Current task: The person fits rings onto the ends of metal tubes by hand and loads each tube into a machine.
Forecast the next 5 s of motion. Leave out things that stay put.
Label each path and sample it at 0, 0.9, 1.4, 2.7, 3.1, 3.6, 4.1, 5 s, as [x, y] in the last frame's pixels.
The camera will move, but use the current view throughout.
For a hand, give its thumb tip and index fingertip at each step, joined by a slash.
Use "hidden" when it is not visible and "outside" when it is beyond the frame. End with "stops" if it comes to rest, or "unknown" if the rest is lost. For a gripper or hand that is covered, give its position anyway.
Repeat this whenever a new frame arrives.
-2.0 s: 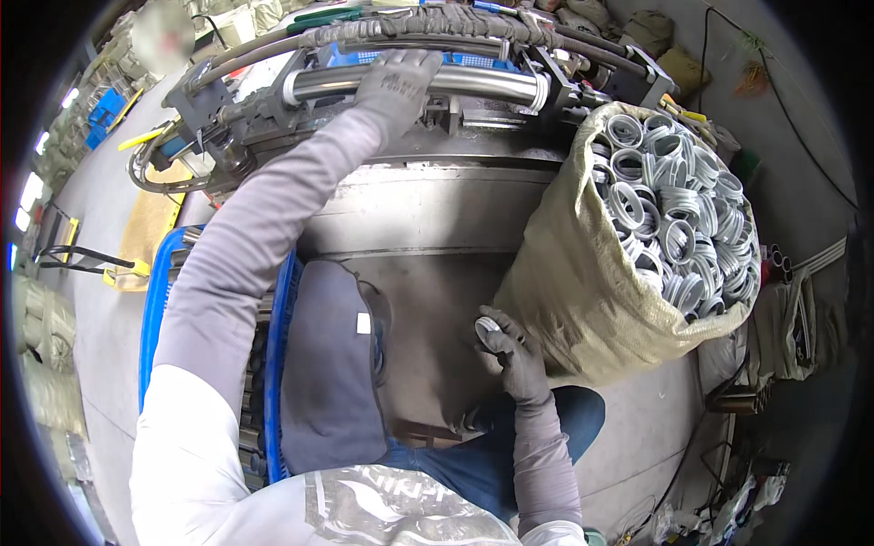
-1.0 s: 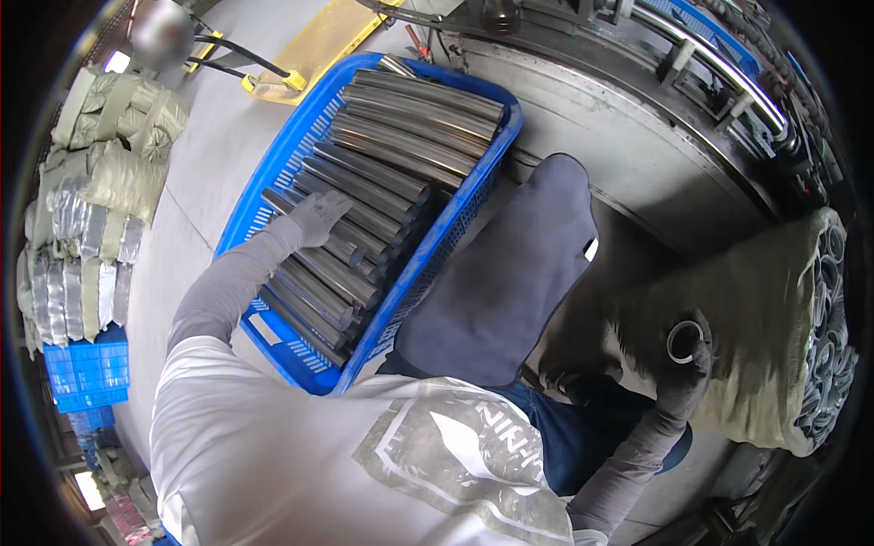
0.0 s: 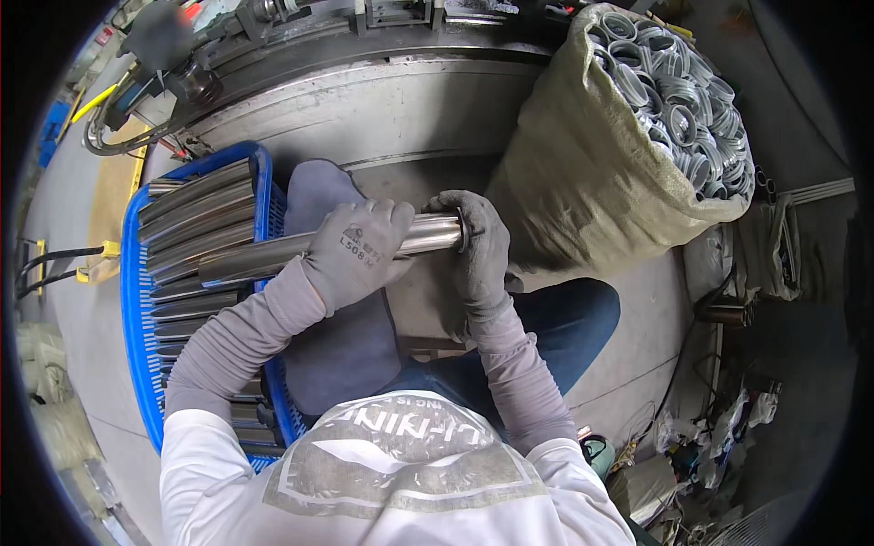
steel tube: [332, 248] [334, 246] [368, 210] [361, 220] [355, 231] [366, 228] [372, 232] outside
gray threaded ring: [463, 231] [461, 229] [494, 227] [228, 261] [236, 257] [232, 253] [235, 253] [251, 9]
gray threaded ring: hidden hidden hidden hidden hidden [531, 220] [510, 223] outside
left hand: [406, 257]/[393, 227] [413, 261]/[402, 227] [416, 279]/[412, 235] [379, 239]/[373, 203] [396, 248]/[386, 213] [392, 245]/[390, 211] [385, 253]/[388, 211] outside
right hand: [457, 213]/[447, 199] [455, 212]/[443, 202] [472, 223]/[482, 197] [640, 87]/[645, 67] [636, 89]/[641, 85] [532, 207]/[509, 200] [490, 207]/[494, 187] [487, 220]/[484, 206]

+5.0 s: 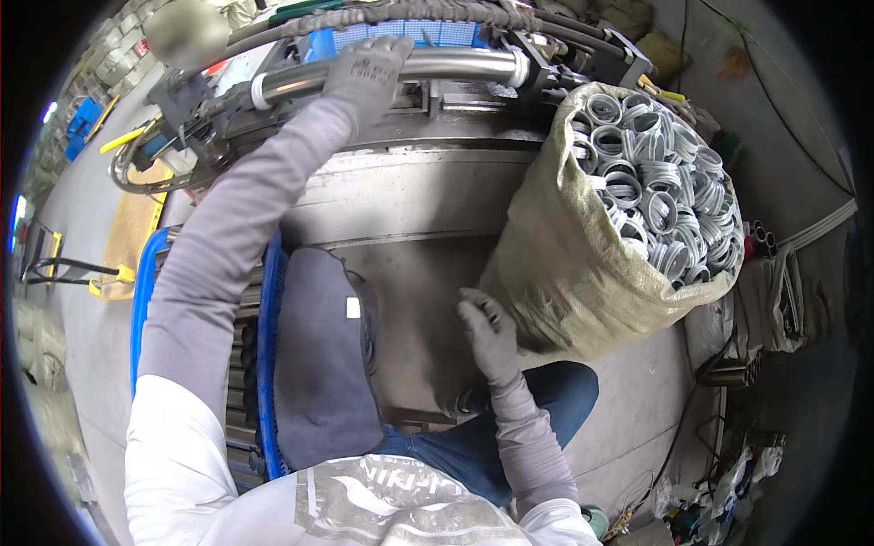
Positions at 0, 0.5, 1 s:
gray threaded ring: [259, 91] [280, 81] [292, 83]
gray threaded ring: [519, 68] [483, 68] [493, 66]
left hand: [388, 87]/[404, 45] [390, 74]/[401, 44] [194, 303]/[190, 280]
right hand: [468, 307]/[467, 293] [673, 177]/[679, 146] [681, 155]/[679, 149]

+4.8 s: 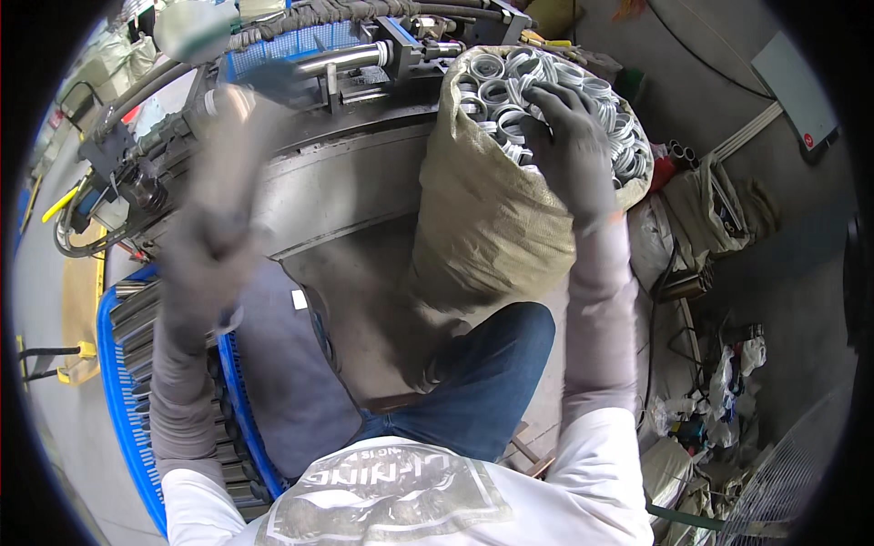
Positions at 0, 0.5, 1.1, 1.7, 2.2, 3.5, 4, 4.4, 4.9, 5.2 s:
steel tube: [229, 191] [297, 305] [307, 313] [302, 311] [299, 326] [296, 74] stops
steel tube: hidden hidden hidden hidden hidden hidden [185, 364] [176, 323] [289, 321] [290, 320]
gray threaded ring: [227, 319] [199, 360] [200, 351] [199, 351] [189, 344] hidden [212, 107] stops
gray threaded ring: hidden hidden [416, 275] [399, 274] [408, 308] [384, 56] stops
gray threaded ring: hidden hidden hidden hidden hidden [425, 260] [404, 268] [389, 274] [392, 283] [393, 284]
left hand: [251, 234]/[244, 207] [317, 308]/[304, 281] [332, 319]/[318, 296] [310, 330]/[301, 279] [306, 348]/[307, 298] [188, 322]/[184, 298] [192, 352]/[183, 327] [180, 337]/[169, 320] [329, 324]/[315, 297] [339, 321]/[324, 296]
right hand: [530, 120]/[530, 97] [476, 151]/[475, 146] [416, 249]/[393, 250] [399, 255]/[402, 229] [592, 115]/[597, 111] [432, 250]/[414, 235] [416, 252]/[391, 241] [407, 247]/[376, 248] [399, 257]/[370, 262] [395, 261]/[378, 263]

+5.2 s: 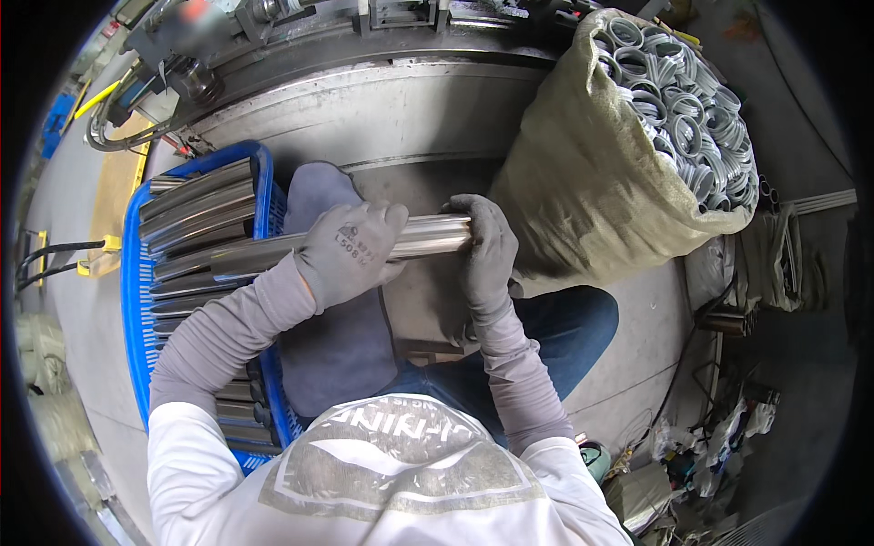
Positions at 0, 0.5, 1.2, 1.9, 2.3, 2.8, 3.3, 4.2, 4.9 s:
steel tube: [341, 246] [390, 184] [367, 234] [359, 239] [357, 243] [357, 244] [351, 244] [350, 152] outside
gray threaded ring: [471, 231] [579, 241] [232, 293] [222, 286] [221, 271] [225, 269] [223, 270] [184, 195] outside
gray threaded ring: hidden hidden hidden [500, 210] [497, 201] [486, 230] [473, 231] [505, 137] outside
left hand: [398, 257]/[387, 226] [347, 275]/[354, 236] [371, 246]/[369, 208] [368, 255]/[366, 215] [374, 258]/[368, 227] [377, 257]/[369, 230] [372, 262]/[377, 219] [340, 181]/[345, 122] outside
right hand: [481, 206]/[457, 202] [521, 217]/[520, 192] [726, 149]/[735, 117] [485, 209]/[494, 175] [500, 177]/[504, 154] [492, 201]/[467, 191] [476, 208]/[455, 201] [731, 181]/[731, 160] [509, 221]/[499, 213]

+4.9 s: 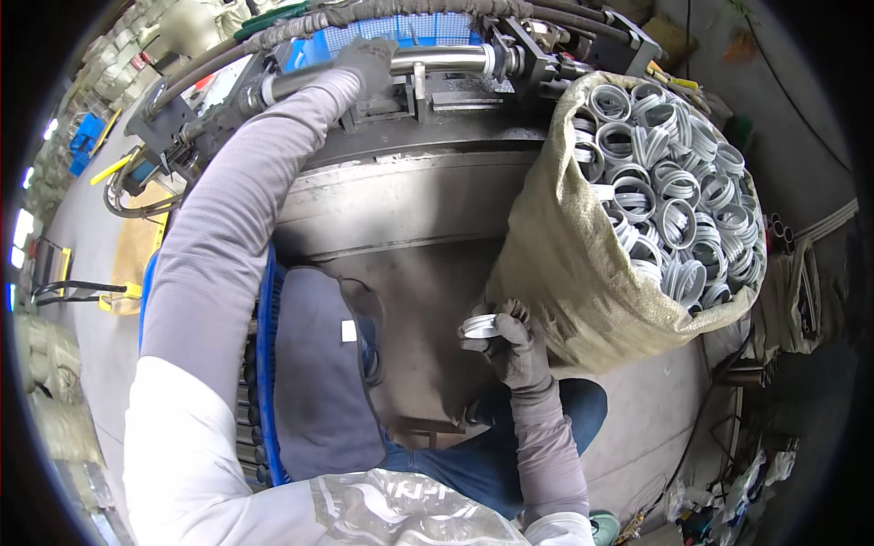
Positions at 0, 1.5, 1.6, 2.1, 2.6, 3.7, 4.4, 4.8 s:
steel tube: hidden [276, 370] [301, 375] [326, 366] [345, 357] [347, 370] [350, 365] [345, 370]
gray threaded ring: [269, 90] hidden hidden [254, 110] stops
gray threaded ring: [489, 61] hidden hidden hidden [476, 75] stops
gray threaded ring: [479, 326] [443, 322] [436, 316] [444, 333] [500, 323] [243, 357] [241, 351] [233, 359]
gray threaded ring: hidden hidden hidden hidden hidden [505, 290] [478, 332] [471, 333]
left hand: [385, 80]/[392, 47] [320, 362]/[332, 311] [356, 368]/[365, 322] [388, 358]/[374, 325] [360, 417]/[362, 369] [364, 359]/[364, 316] [372, 359]/[375, 314] [352, 364]/[350, 315]
right hand: [493, 321]/[486, 310] [459, 309]/[447, 289] [452, 319]/[441, 290] [459, 323]/[443, 299] [499, 323]/[504, 292] [509, 300]/[509, 283] [476, 324]/[475, 302] [556, 304]/[592, 266]

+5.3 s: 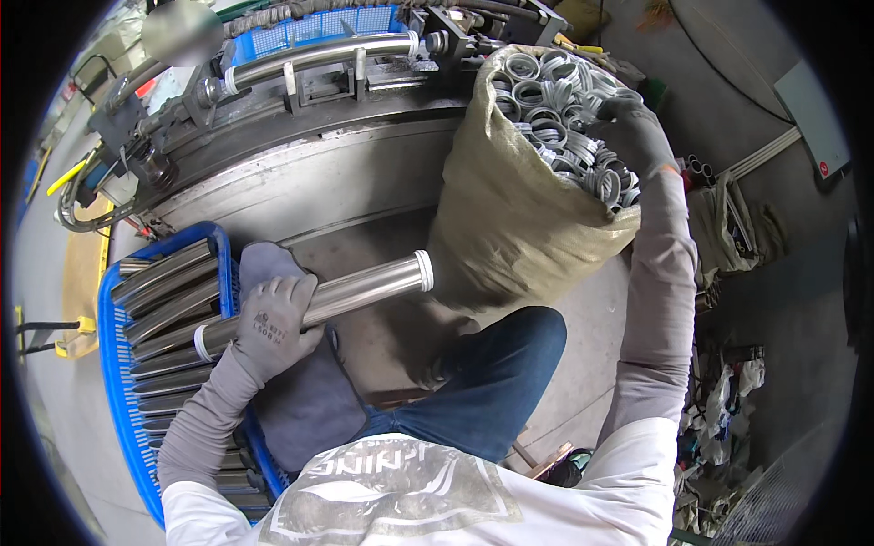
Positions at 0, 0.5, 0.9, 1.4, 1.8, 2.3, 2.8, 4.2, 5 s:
steel tube: [317, 303] [310, 301] [307, 100] [312, 59] stops
steel tube: hidden hidden hidden hidden hidden [167, 327] [302, 314] [317, 292] [316, 300]
gray threaded ring: [203, 343] [193, 331] [172, 157] [208, 94] [229, 82] stops
gray threaded ring: [425, 270] [423, 278] [432, 80] [406, 46] [416, 43] [416, 43] [416, 43] [416, 43] hidden
gray threaded ring: hidden hidden [442, 254] [415, 294] [430, 293] [412, 272] [411, 280] [209, 340] [204, 337]
left hand: [317, 327]/[310, 282] [315, 327]/[311, 287] [303, 120]/[313, 72] [310, 72]/[317, 41] [196, 227]/[196, 208] [179, 330]/[170, 308] [326, 325]/[320, 299] [330, 309]/[322, 271] [333, 310]/[331, 278]
right hand: [591, 125]/[601, 118] [605, 145]/[606, 148] [441, 273]/[451, 230] [408, 303]/[407, 269] [427, 294]/[415, 278] [418, 248]/[393, 250] [412, 260]/[393, 257] [595, 163]/[605, 150] [409, 262]/[404, 241]

